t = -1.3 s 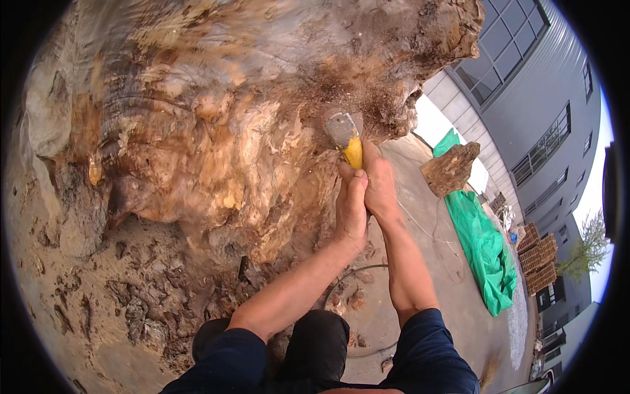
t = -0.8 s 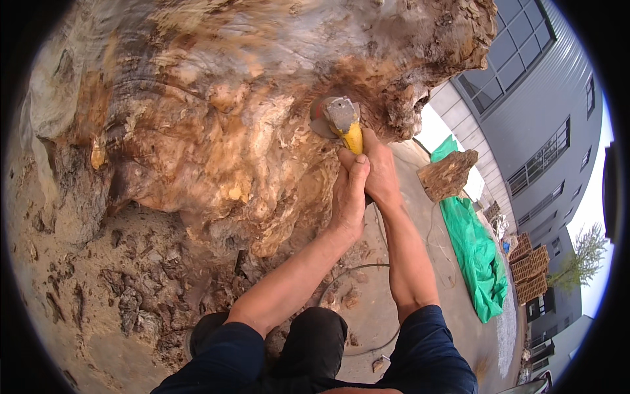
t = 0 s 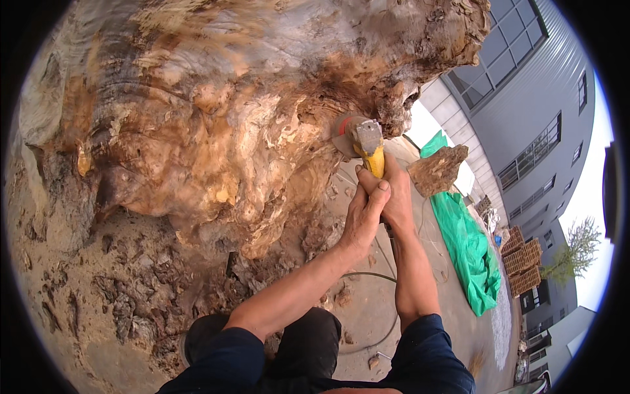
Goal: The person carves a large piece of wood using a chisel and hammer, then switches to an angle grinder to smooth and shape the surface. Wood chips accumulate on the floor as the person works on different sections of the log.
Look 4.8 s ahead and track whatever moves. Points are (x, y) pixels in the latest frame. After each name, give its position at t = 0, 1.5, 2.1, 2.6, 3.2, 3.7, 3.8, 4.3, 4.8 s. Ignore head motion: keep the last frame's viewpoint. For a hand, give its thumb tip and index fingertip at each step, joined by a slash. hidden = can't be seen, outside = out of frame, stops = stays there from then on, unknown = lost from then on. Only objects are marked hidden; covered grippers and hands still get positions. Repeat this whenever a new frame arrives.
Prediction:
yellow angle grinder: (370, 152) (356, 136) (348, 131) (361, 150) (351, 134) (356, 141) (359, 142) (364, 144) (362, 137)
left hand: (383, 185)/(380, 174) (362, 169)/(365, 161) (354, 164)/(358, 154) (371, 186)/(365, 172) (358, 167)/(359, 156) (362, 173)/(361, 163) (364, 174)/(362, 164) (368, 178)/(366, 165) (366, 172)/(364, 162)
right hand: (363, 172)/(375, 166) (346, 156)/(357, 149) (340, 152)/(351, 146) (351, 169)/(361, 163) (341, 153)/(353, 150) (346, 158)/(356, 153) (347, 159)/(358, 154) (351, 159)/(360, 154) (347, 153)/(360, 149)

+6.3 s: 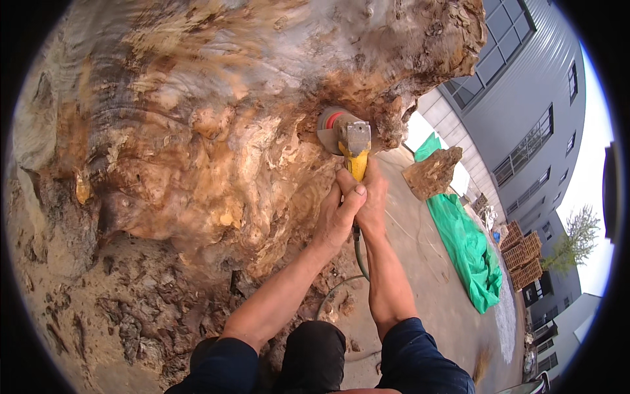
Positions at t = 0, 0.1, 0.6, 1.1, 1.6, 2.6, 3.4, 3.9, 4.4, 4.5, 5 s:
yellow angle grinder: (355, 153) (357, 152) (347, 146) (354, 153) (341, 151) (344, 141) (351, 150) (354, 161) (362, 167) (361, 166) (360, 159)
left hand: (361, 187)/(362, 175) (361, 187)/(361, 174) (354, 184)/(354, 170) (359, 188)/(359, 175) (345, 185)/(353, 179) (341, 178)/(357, 165) (352, 186)/(363, 174) (363, 189)/(365, 182) (372, 196)/(371, 188) (374, 199)/(373, 191) (374, 194)/(364, 180)
right hand: (344, 170)/(355, 165) (343, 170)/(354, 163) (336, 166)/(348, 160) (341, 172)/(352, 164) (334, 173)/(345, 164) (339, 171)/(354, 160) (344, 176)/(361, 168) (347, 183)/(358, 176) (354, 187)/(365, 180) (355, 188)/(365, 182) (352, 177)/(359, 175)

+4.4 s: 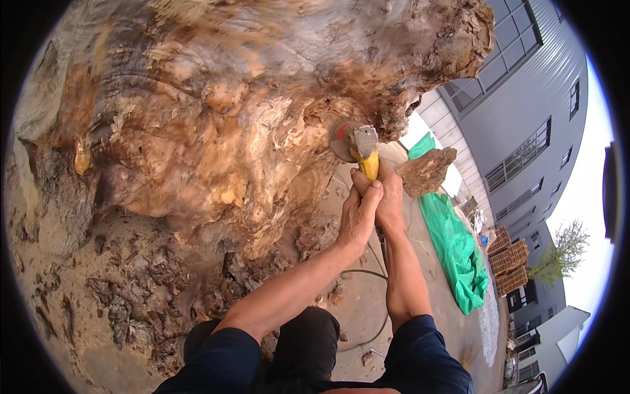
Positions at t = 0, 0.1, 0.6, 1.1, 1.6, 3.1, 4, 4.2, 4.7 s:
yellow angle grinder: (366, 155) (365, 153) (365, 147) (374, 151) (374, 154) (382, 169) (372, 161) (377, 168) (398, 159)
left hand: (376, 183)/(373, 176) (377, 185)/(375, 179) (378, 180)/(367, 168) (380, 184)/(369, 167) (380, 189)/(368, 166) (388, 203)/(381, 185) (369, 186)/(384, 180) (376, 193)/(384, 185) (409, 193)/(390, 173)
right hand: (358, 173)/(368, 168) (358, 174)/(368, 169) (356, 164)/(362, 163) (360, 161)/(366, 158) (358, 163)/(363, 162) (368, 181)/(379, 176) (370, 185)/(382, 169) (371, 188)/(387, 173) (384, 169)/(389, 166)

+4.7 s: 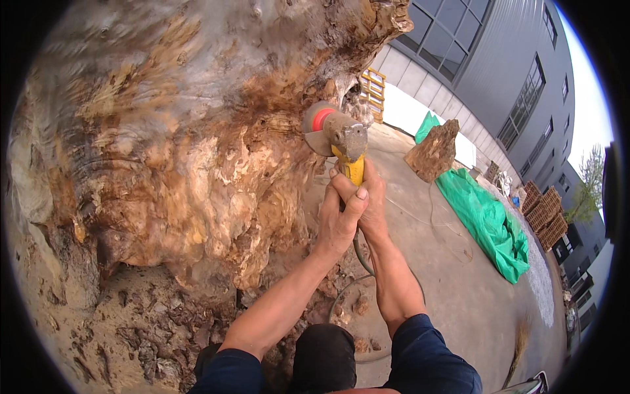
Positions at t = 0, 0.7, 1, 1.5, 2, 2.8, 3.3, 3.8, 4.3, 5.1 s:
yellow angle grinder: (350, 156) (350, 179) (340, 172) (336, 182) (336, 179) (317, 169) (313, 172) (339, 181) (332, 171) (317, 154)
left hand: (365, 190)/(352, 173) (358, 209)/(356, 203) (349, 201)/(346, 191) (345, 212)/(336, 200) (347, 206)/(338, 193) (329, 199)/(330, 194) (329, 199)/(329, 196) (359, 215)/(346, 198) (348, 209)/(347, 192) (334, 183)/(339, 169)
right hand: (338, 172)/(346, 166) (339, 197)/(347, 187) (331, 187)/(342, 178) (325, 197)/(334, 191) (325, 193)/(332, 187) (314, 191)/(322, 182) (312, 195)/(319, 185) (332, 201)/(341, 195) (325, 192)/(340, 187) (320, 179)/(328, 172)

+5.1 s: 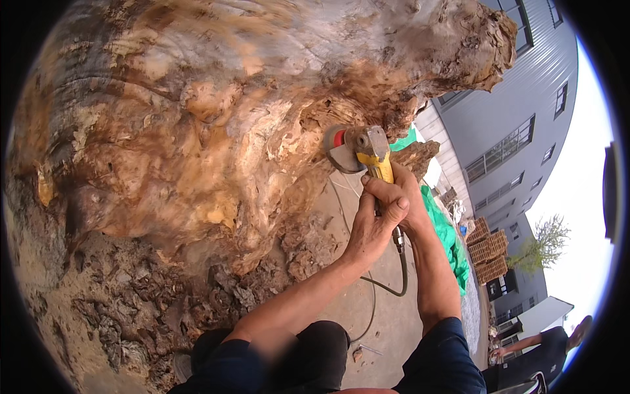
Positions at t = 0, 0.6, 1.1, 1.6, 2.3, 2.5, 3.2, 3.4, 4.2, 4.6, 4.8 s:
yellow angle grinder: (375, 159) (370, 153) (353, 138) (362, 153) (348, 146) (335, 141) (317, 153) (347, 128) (293, 167) (295, 169) (305, 152)
left hand: (403, 201)/(388, 179) (399, 195)/(382, 175) (385, 183)/(372, 161) (394, 197)/(380, 181) (365, 199)/(331, 162) (348, 193)/(319, 163) (340, 208)/(313, 185) (353, 185)/(328, 159) (324, 222)/(301, 194) (325, 222)/(305, 202) (325, 213)/(308, 196)
right hand: (368, 182)/(371, 176) (362, 180)/(364, 173) (354, 165)/(357, 159) (355, 177)/(359, 169) (329, 163)/(326, 154) (317, 161)/(315, 150) (306, 177)/(302, 169) (324, 153)/(322, 138) (288, 194)/(290, 177) (289, 198)/(293, 181) (294, 188)/(303, 171)

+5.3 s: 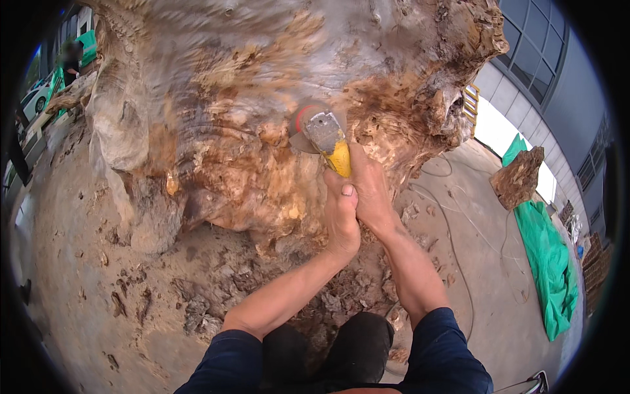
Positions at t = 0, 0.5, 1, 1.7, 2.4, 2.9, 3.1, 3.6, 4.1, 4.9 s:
yellow angle grinder: (333, 146) (339, 153) (391, 114) (397, 104) (396, 140) (388, 145) (379, 154) (385, 147) stops
left hand: (347, 190)/(352, 180) (352, 190)/(362, 179) (400, 155)/(395, 143) (409, 147)/(394, 129) (404, 184)/(384, 163) (398, 187)/(377, 167) (394, 192)/(372, 171) (395, 192)/(365, 157) stops
right hand: (332, 176)/(347, 162) (343, 178)/(354, 163) (378, 136)/(390, 130) (380, 123)/(384, 124) (380, 154)/(379, 151) (374, 158)/(372, 156) (371, 164)/(368, 162) (374, 157)/(366, 157) (369, 159)/(362, 160) (367, 162)/(360, 161)

